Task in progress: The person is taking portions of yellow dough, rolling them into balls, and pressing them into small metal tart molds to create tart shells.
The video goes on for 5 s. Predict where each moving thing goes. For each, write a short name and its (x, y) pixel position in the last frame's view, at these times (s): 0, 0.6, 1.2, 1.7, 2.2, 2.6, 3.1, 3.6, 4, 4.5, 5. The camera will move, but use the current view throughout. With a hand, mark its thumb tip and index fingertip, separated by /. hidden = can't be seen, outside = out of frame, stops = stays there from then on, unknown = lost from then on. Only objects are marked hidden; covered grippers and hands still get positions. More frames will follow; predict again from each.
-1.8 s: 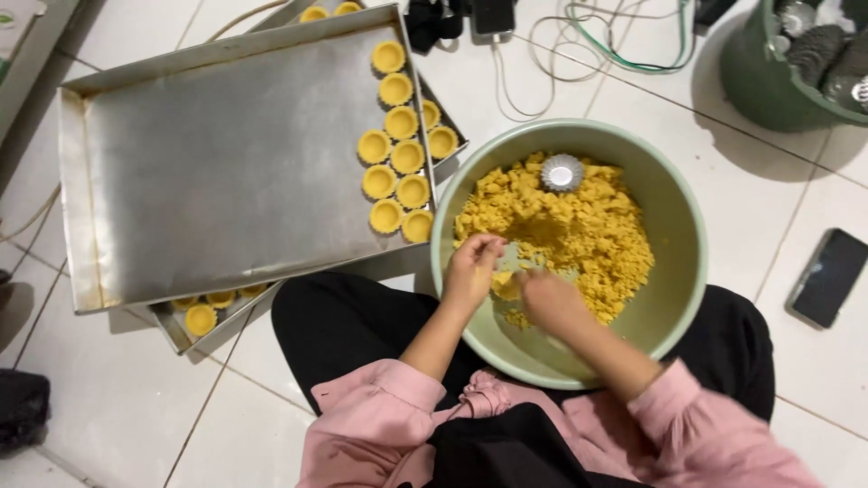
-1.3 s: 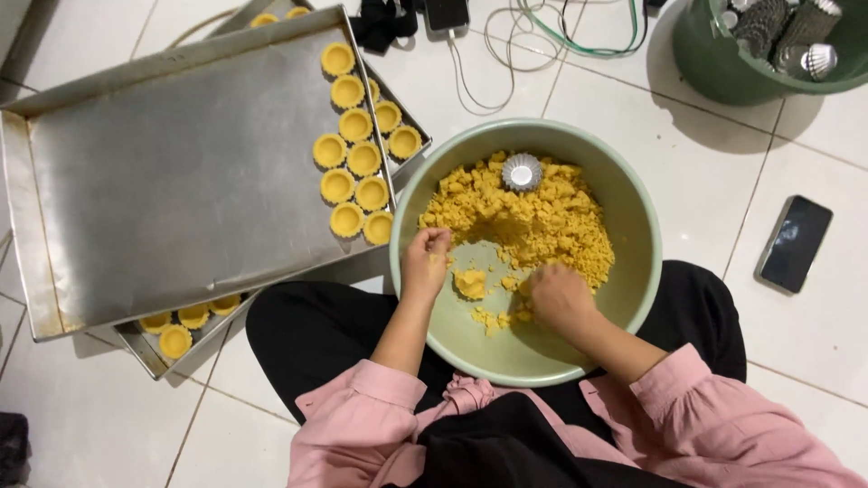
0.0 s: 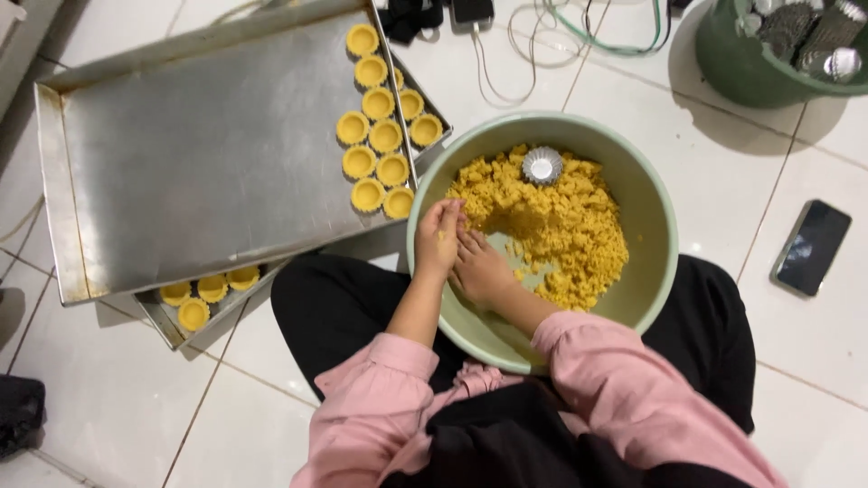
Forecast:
small fluted metal tart mold: (542, 165) (542, 165) (542, 165) (542, 165) (542, 165) (542, 165) (542, 165) (547, 174) (496, 260) (509, 264) (501, 270)
portion of yellow dough: hidden (522, 337) (512, 259) (547, 280) (519, 274) hidden hidden hidden hidden (515, 255) (505, 259)
left hand: (455, 202)/(462, 205) (460, 206)/(462, 206) (494, 215)/(501, 254) (490, 245)/(489, 230) (496, 254)/(504, 257) (510, 258)/(521, 247) (502, 257)/(529, 250) (436, 241)/(461, 243) (503, 253)/(499, 234) (486, 253)/(501, 238) (493, 281)/(493, 242)
right hand: (444, 275)/(444, 246) (532, 351)/(531, 349) (511, 272)/(496, 247) (517, 271)/(532, 280) (509, 283)/(501, 270) (509, 264)/(504, 235) (515, 263)/(510, 212) (545, 189)/(553, 210) (509, 292)/(502, 275) (508, 279)/(515, 247) (504, 273)/(507, 246)

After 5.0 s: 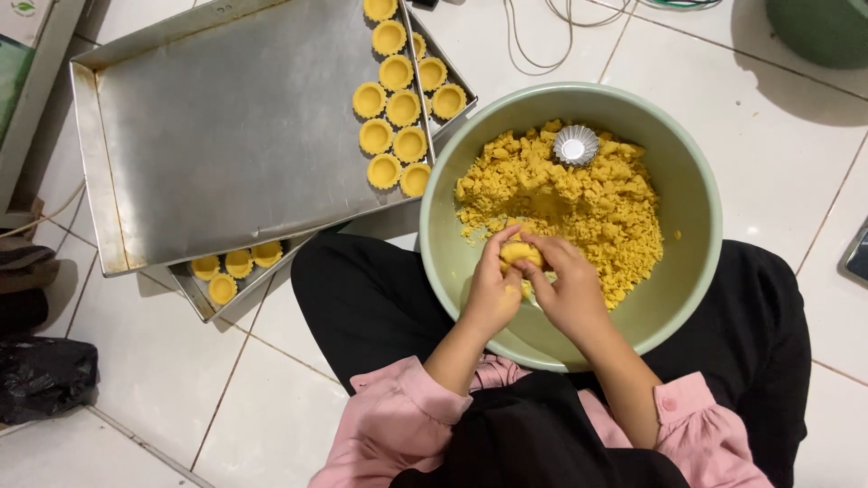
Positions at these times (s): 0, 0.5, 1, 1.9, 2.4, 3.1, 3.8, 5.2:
small fluted metal tart mold: (521, 258) (507, 251) (515, 257) (514, 259) (521, 256) (520, 257) (496, 265) (523, 276)
portion of yellow dough: (521, 253) (506, 248) (515, 253) (514, 256) (521, 253) (518, 255) (495, 264) (522, 276)
left hand: (512, 269)/(512, 228) (506, 260)/(500, 232) (506, 260)/(499, 250) (512, 266)/(508, 247) (519, 260)/(513, 236) (520, 263)/(515, 238) (511, 264)/(508, 244) (547, 282)/(544, 254)
right hand: (522, 264)/(526, 235) (515, 261)/(516, 233) (519, 252)/(516, 240) (525, 258)/(520, 239) (530, 253)/(530, 241) (527, 253)/(534, 235) (515, 332)/(507, 261) (517, 406)/(494, 339)

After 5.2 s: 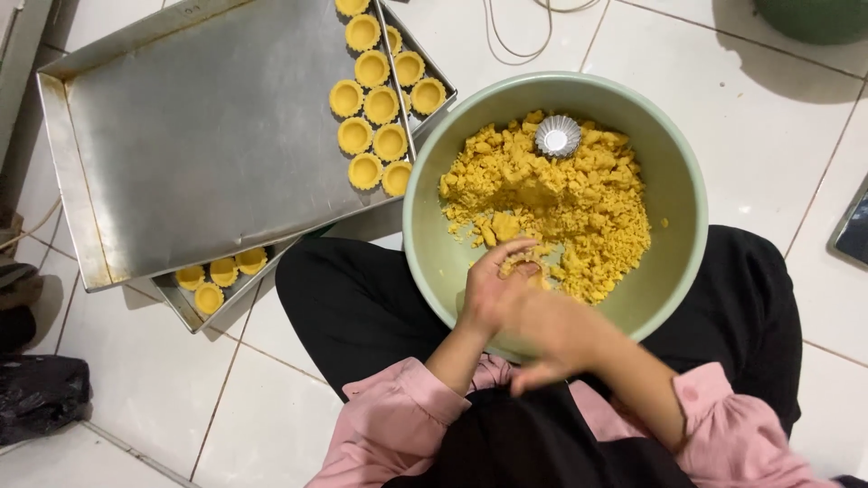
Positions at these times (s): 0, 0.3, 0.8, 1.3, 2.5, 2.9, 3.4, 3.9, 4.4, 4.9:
left hand: (543, 269)/(540, 241) (534, 272)/(535, 248) (527, 261)/(532, 252) (533, 272)/(531, 252) (516, 267)/(509, 247) (522, 259)/(513, 240) (517, 257)/(512, 242) (522, 268)/(518, 232) (514, 273)/(527, 233) (516, 275)/(523, 232)
right hand: (514, 394)/(490, 329) (496, 391)/(493, 321) (512, 356)/(514, 296) (517, 336)/(508, 278) (510, 332)/(513, 259) (503, 399)/(477, 329) (501, 374)/(499, 296) (525, 257)/(523, 242) (521, 260)/(524, 247) (527, 260)/(533, 250)

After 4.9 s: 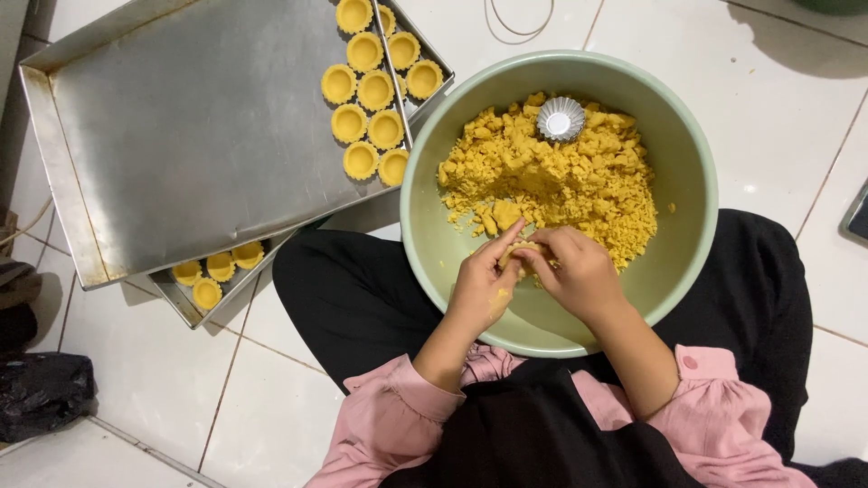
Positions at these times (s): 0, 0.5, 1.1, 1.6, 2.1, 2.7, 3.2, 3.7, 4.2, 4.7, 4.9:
small fluted metal tart mold: (519, 255) (523, 256) (521, 271) (529, 273) (522, 287) (522, 289) (523, 291) (518, 283) (517, 277) stops
portion of yellow dough: (519, 253) (523, 255) (521, 271) (529, 273) (522, 287) (522, 289) (523, 291) (518, 283) (517, 277) stops
left hand: (516, 266)/(522, 220) (519, 269)/(522, 223) (514, 272)/(526, 231) (502, 235)/(542, 214) (513, 249)/(541, 221) (542, 312)/(556, 247) (499, 243)/(548, 222) (468, 233)/(536, 247) (465, 227)/(544, 250) (464, 227)/(526, 250) (470, 218)/(529, 249)
right hand: (527, 250)/(533, 239) (526, 250)/(534, 238) (537, 260)/(538, 237) (562, 367)/(595, 216) (489, 312)/(490, 223) (509, 336)/(503, 218) (498, 328)/(494, 227) (510, 277)/(513, 251) (516, 265)/(591, 204) (504, 266)/(501, 249) (506, 263)/(507, 252)

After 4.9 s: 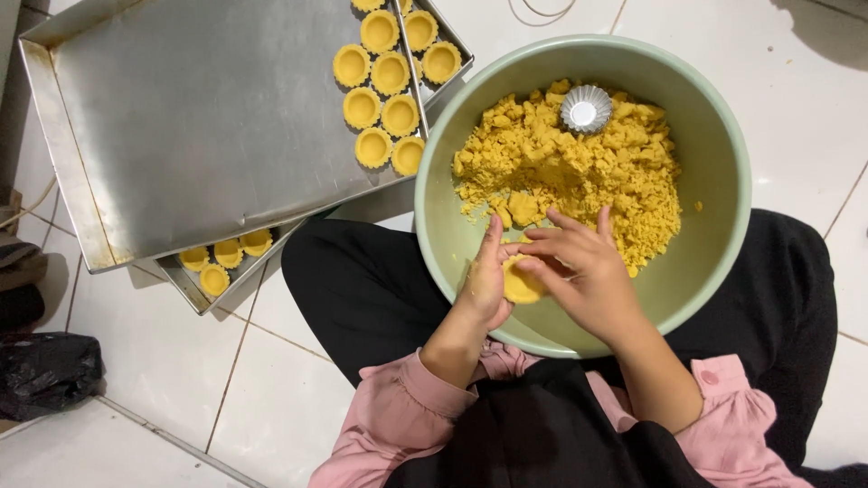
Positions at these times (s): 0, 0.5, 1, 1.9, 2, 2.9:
small fluted metal tart mold: (523, 278) (299, 50) (350, 37) (352, 29) stops
portion of yellow dough: (523, 278) (299, 50) (350, 37) (352, 29) stops
portion of yellow dough: hidden hidden hidden hidden (501, 279) (538, 307)
left hand: (484, 217)/(541, 252) (281, 52)/(268, 13) (317, 24)/(298, 1) (477, 194)/(486, 184) (480, 200)/(490, 190) (514, 229)/(515, 210)
right hand: (521, 264)/(523, 253) (542, 255)/(536, 246) (544, 271)/(544, 261) (491, 283)/(491, 264) (489, 262)/(486, 240) (528, 283)/(532, 303)

